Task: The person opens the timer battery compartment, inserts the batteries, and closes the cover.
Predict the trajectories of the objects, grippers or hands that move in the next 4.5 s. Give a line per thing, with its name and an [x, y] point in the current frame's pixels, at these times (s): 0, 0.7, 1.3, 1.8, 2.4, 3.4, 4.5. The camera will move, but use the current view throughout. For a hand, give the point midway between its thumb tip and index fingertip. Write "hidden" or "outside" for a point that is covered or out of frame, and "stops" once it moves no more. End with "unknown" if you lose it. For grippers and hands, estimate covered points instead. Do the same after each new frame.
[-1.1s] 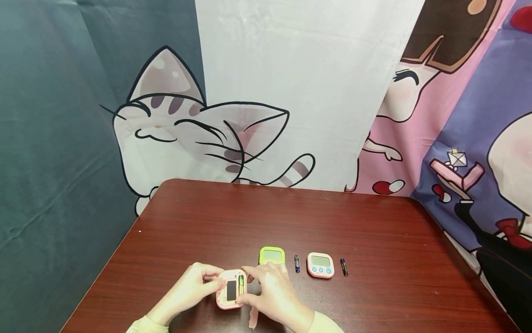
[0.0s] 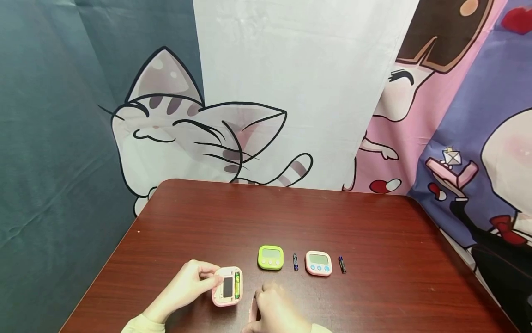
pink battery cover: [253, 312] [250, 313] [249, 311] [251, 301] [252, 288] [244, 288] [245, 293]
left hand: [222, 279] [221, 281] [221, 283] [220, 284] [221, 283] [226, 285] [228, 290]
right hand: [248, 327] [248, 324] [249, 322] [247, 309] [246, 287] [238, 285] [242, 297]

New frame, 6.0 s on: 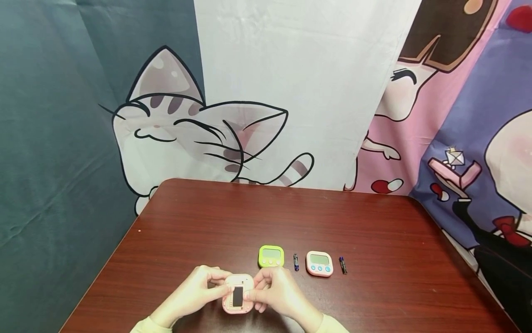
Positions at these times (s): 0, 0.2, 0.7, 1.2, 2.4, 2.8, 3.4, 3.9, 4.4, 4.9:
pink digital timer: [238, 293] [238, 292] [237, 290] [237, 285] [231, 307] [231, 310] [231, 293] [233, 283] [232, 280] [233, 267]
left hand: [233, 287] [234, 286] [233, 288] [231, 287] [223, 306] [221, 307] [221, 280] [222, 278] [226, 284] [229, 270]
right hand: [246, 295] [246, 295] [244, 293] [242, 296] [237, 312] [237, 313] [237, 301] [240, 289] [238, 285] [238, 272]

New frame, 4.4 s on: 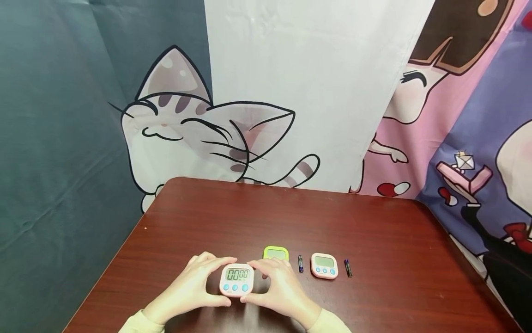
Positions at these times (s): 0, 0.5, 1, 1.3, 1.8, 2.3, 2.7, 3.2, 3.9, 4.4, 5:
pink digital timer: [237, 280] [238, 267] [231, 262] [232, 260] [232, 258] [234, 258] [241, 257] [225, 253] stops
left hand: [232, 284] [234, 270] [227, 264] [226, 265] [226, 261] [234, 258] [250, 257] [268, 261] stops
right hand: [243, 285] [243, 272] [240, 272] [240, 271] [238, 262] [247, 254] [269, 256] [276, 260] stops

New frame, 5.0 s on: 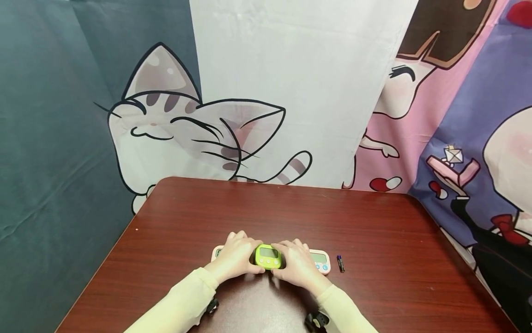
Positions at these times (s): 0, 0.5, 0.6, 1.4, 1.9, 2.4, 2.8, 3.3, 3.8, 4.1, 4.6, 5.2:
green digital timer: [269, 257] [265, 257] [265, 258] [264, 260] [264, 262] [263, 265] [263, 265] [262, 266] [263, 267] [262, 270] [262, 273] [262, 275]
green battery cover: hidden hidden hidden hidden hidden [272, 262] [273, 263] [273, 265] [273, 267] [273, 270] [272, 272] [273, 276]
left hand: [263, 261] [263, 258] [263, 258] [262, 262] [261, 267] [260, 265] [263, 260] [265, 269] [265, 272] [264, 274] [264, 277] [264, 280]
right hand: [271, 260] [268, 263] [268, 262] [265, 264] [268, 270] [265, 268] [267, 266] [267, 266] [268, 269] [267, 271] [267, 277] [267, 279]

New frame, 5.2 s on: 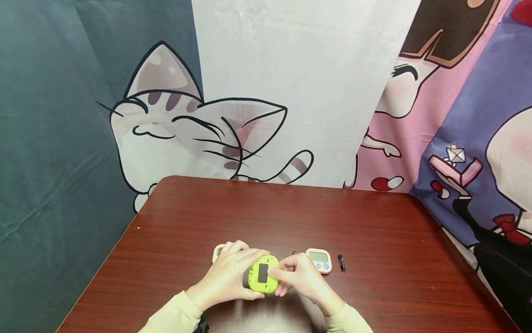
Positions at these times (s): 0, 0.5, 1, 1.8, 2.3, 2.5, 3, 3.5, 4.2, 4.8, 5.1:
green battery cover: [274, 275] [274, 274] [274, 272] [284, 283] [291, 295] [292, 300] stops
right hand: [269, 278] [268, 275] [271, 263] [281, 277] [287, 289] [289, 295] [292, 297] [291, 296] [291, 295] [288, 287] [290, 277]

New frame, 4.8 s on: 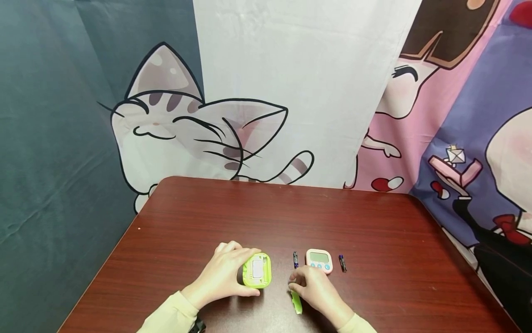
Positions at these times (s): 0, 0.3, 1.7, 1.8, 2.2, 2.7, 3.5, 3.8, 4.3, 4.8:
dark blue battery: [296, 260] [296, 260] [293, 253] [292, 253] [293, 254] [293, 256] [289, 254] [284, 258] [280, 262] [274, 270]
right hand: [289, 288] [291, 277] [289, 260] [289, 261] [290, 262] [291, 261] [285, 255] [280, 260] [274, 264] [270, 273]

